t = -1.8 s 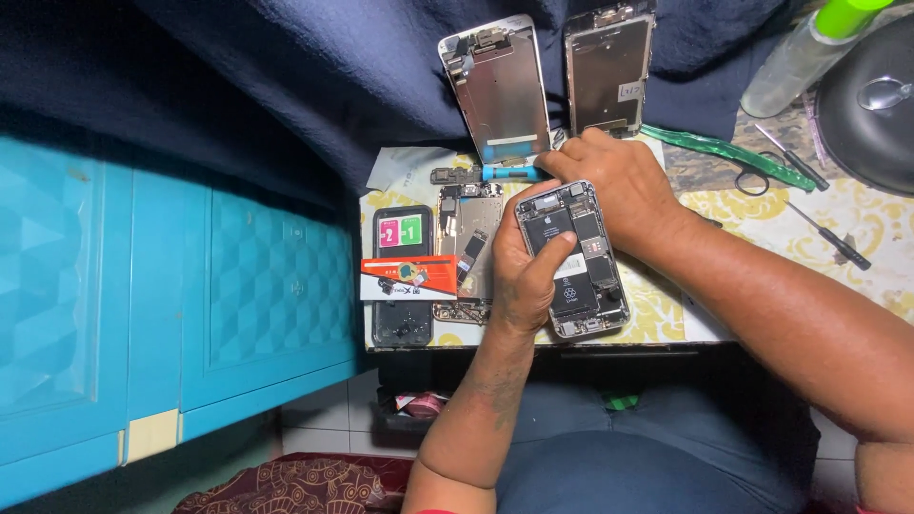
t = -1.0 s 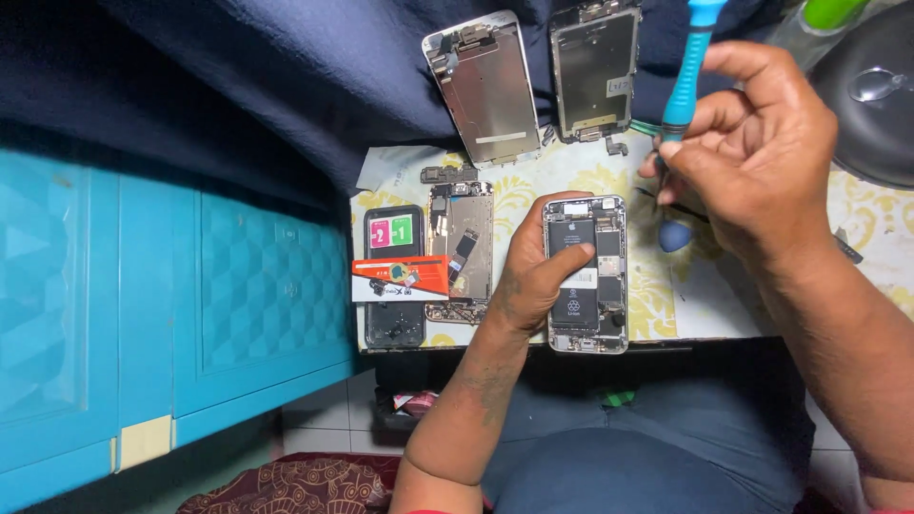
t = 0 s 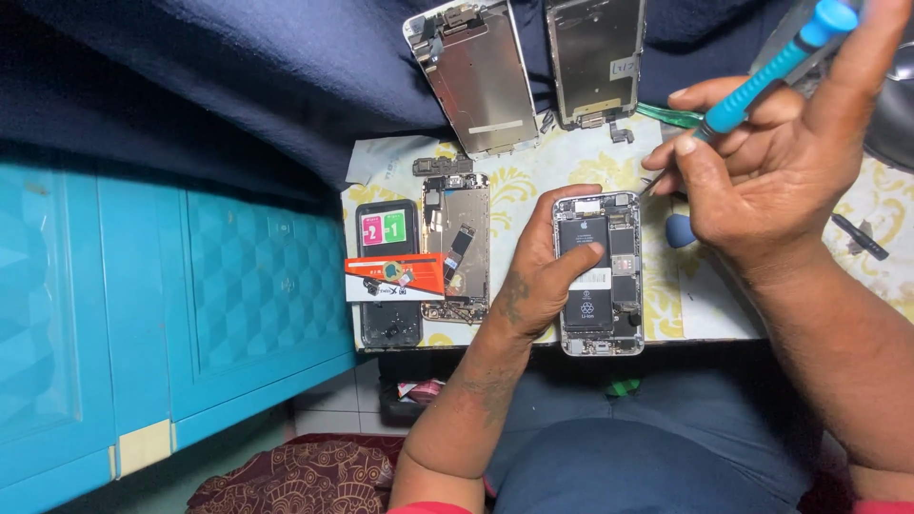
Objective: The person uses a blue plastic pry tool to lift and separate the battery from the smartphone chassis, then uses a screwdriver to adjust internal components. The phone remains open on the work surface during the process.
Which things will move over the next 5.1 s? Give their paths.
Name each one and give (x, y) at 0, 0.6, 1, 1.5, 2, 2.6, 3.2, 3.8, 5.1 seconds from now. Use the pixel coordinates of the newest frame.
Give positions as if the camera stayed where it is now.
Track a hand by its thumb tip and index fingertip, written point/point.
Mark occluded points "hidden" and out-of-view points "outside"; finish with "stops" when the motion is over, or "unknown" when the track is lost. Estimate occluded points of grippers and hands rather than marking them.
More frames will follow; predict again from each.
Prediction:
blue precision screwdriver: (743, 100) (713, 150) (709, 157) (702, 156) (703, 156) (665, 180) (627, 161) (633, 174) (647, 161)
right hand: (691, 132)/(879, 18) (677, 161)/(794, 105) (675, 175)/(786, 122) (664, 174)/(773, 121) (666, 175)/(772, 122) (643, 195)/(698, 168) (621, 152)/(632, 132) (634, 170)/(642, 144) (642, 159)/(658, 105)

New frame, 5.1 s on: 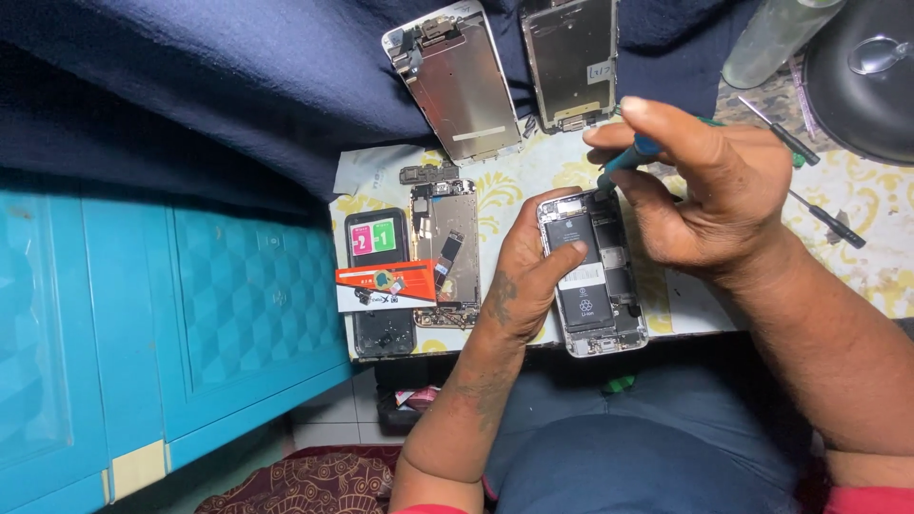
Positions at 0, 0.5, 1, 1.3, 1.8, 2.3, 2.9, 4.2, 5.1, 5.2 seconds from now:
blue precision screwdriver: (626, 160) (624, 156) (621, 166) (623, 156) (637, 141) (628, 152) (620, 160) (641, 148) (654, 146) (657, 144)
right hand: (621, 158)/(633, 106) (624, 155)/(644, 95) (618, 156)/(623, 135) (608, 160)/(629, 112) (640, 143)/(672, 61) (613, 160)/(640, 111) (631, 154)/(630, 117) (645, 141)/(672, 85) (659, 140)/(691, 85) (662, 141)/(699, 80)

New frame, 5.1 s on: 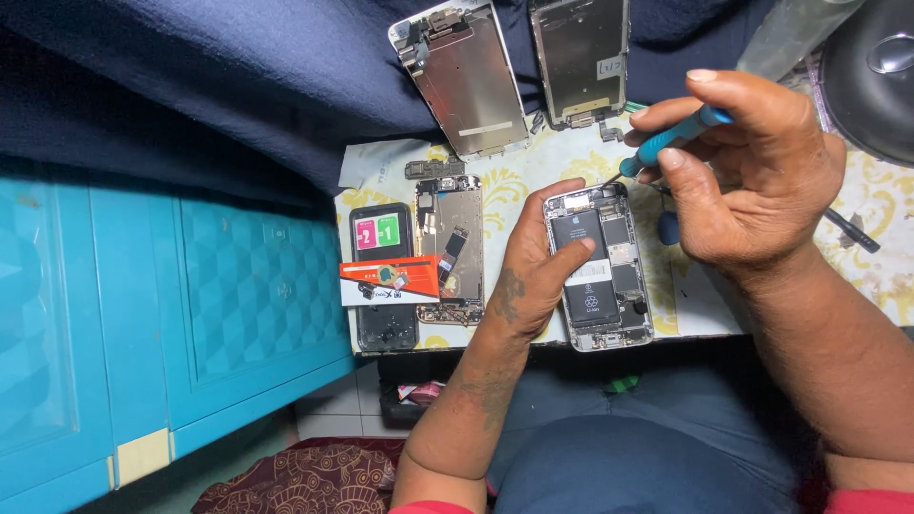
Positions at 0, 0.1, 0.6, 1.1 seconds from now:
blue precision screwdriver: (663, 144) (666, 142) (712, 92) (725, 91)
open smartphone chassis with black battery: (598, 267) (597, 266) (600, 256) (608, 251)
left hand: (593, 242)/(581, 185) (592, 242)/(582, 184) (590, 239)/(575, 178) (596, 240)/(554, 163)
right hand: (668, 138)/(702, 81) (671, 139)/(710, 77) (726, 87)/outside (739, 86)/(826, 0)

